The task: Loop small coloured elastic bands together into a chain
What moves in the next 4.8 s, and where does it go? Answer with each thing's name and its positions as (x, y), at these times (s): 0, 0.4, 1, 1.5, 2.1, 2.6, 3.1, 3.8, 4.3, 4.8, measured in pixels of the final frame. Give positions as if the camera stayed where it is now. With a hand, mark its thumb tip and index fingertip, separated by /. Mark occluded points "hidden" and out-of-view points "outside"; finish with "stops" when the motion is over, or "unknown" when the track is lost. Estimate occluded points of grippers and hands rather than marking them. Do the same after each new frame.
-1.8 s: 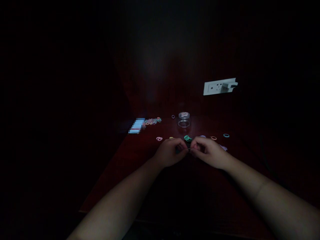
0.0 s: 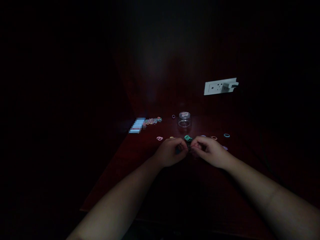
thin yellow elastic band: (190, 149) (189, 149) (168, 147) (159, 146) (161, 151) hidden hidden hidden hidden hidden
thin purple elastic band: hidden hidden hidden hidden hidden hidden hidden hidden (156, 126) (190, 140)
left hand: (187, 151)/(187, 151) (186, 151)/(187, 151) (165, 148)/(166, 148) (158, 150)/(158, 150) (157, 153)/(159, 152) (152, 143)/(155, 140) (153, 133)/(155, 129) (155, 128)/(157, 125) (157, 128)/(158, 127) (189, 141)/(189, 140)
right hand: (191, 148)/(192, 150) (191, 149)/(193, 151) (193, 147)/(195, 150) (193, 147)/(195, 149) (192, 147)/(195, 150) (192, 148)/(195, 150) (192, 148)/(194, 150) (196, 144)/(198, 147) (195, 142)/(196, 145) (194, 143)/(192, 139)

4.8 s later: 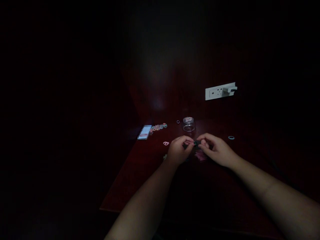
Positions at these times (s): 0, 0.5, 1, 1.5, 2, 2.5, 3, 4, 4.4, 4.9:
thin purple elastic band: (195, 143) (198, 146) (198, 145) (198, 145) (198, 144) (198, 145) (198, 147) stops
left hand: (194, 144)/(194, 143) (197, 148)/(197, 148) (194, 147)/(197, 143) (194, 146)/(196, 142) (195, 146)/(196, 142) (196, 146)/(196, 142) (195, 148)/(196, 145) (196, 150)/(198, 148) stops
right hand: (199, 146)/(197, 143) (198, 147)/(201, 150) (201, 145)/(202, 148) (201, 143)/(203, 147) (199, 147)/(197, 145) (200, 146)/(200, 147) (202, 147)/(203, 149) stops

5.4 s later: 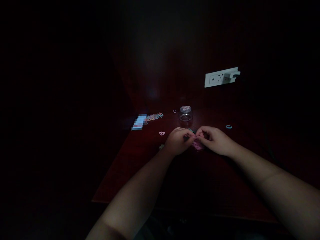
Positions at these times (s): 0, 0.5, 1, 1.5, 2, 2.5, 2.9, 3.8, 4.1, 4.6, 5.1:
thin purple elastic band: (195, 137) (197, 138) (197, 137) (198, 136) (196, 135) (196, 135) (216, 132) (221, 135) stops
right hand: (197, 138)/(198, 139) (198, 139)/(201, 141) (201, 141)/(202, 140) (200, 137)/(202, 138) (199, 135)/(201, 138) (200, 135)/(201, 138) (217, 133)/(218, 134) (225, 134)/(225, 136) (223, 135)/(224, 137) (224, 137)/(225, 139) (224, 136)/(225, 136)

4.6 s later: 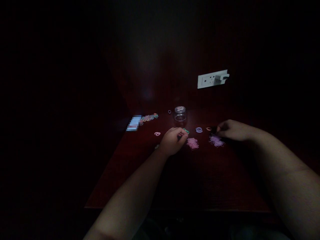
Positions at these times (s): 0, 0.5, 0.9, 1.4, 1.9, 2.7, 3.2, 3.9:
right hand: (217, 135)/(218, 137) (217, 134)/(218, 134) (217, 135)/(217, 135) (215, 130)/(210, 131) (211, 132)/(205, 134) (212, 127)/(208, 129) (210, 126)/(207, 129) (212, 122)/(210, 124)

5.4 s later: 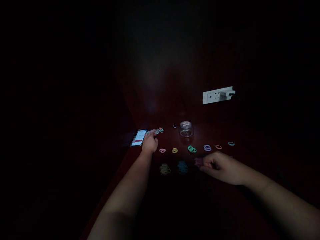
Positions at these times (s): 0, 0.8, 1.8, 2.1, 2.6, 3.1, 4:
thin pale blue elastic band: hidden hidden (170, 141) (198, 151) (196, 158) stops
left hand: (156, 138)/(156, 134) (154, 132)/(155, 131) (167, 144)/(168, 142) (193, 153)/(196, 152) (194, 158)/(196, 158) (195, 159)/(197, 160) (192, 158)/(193, 160)
right hand: (199, 167)/(214, 172) (199, 167)/(211, 172) (197, 165)/(198, 165) (197, 156)/(196, 154) (196, 160)/(198, 162) (198, 162)/(201, 164) (199, 159)/(202, 163)

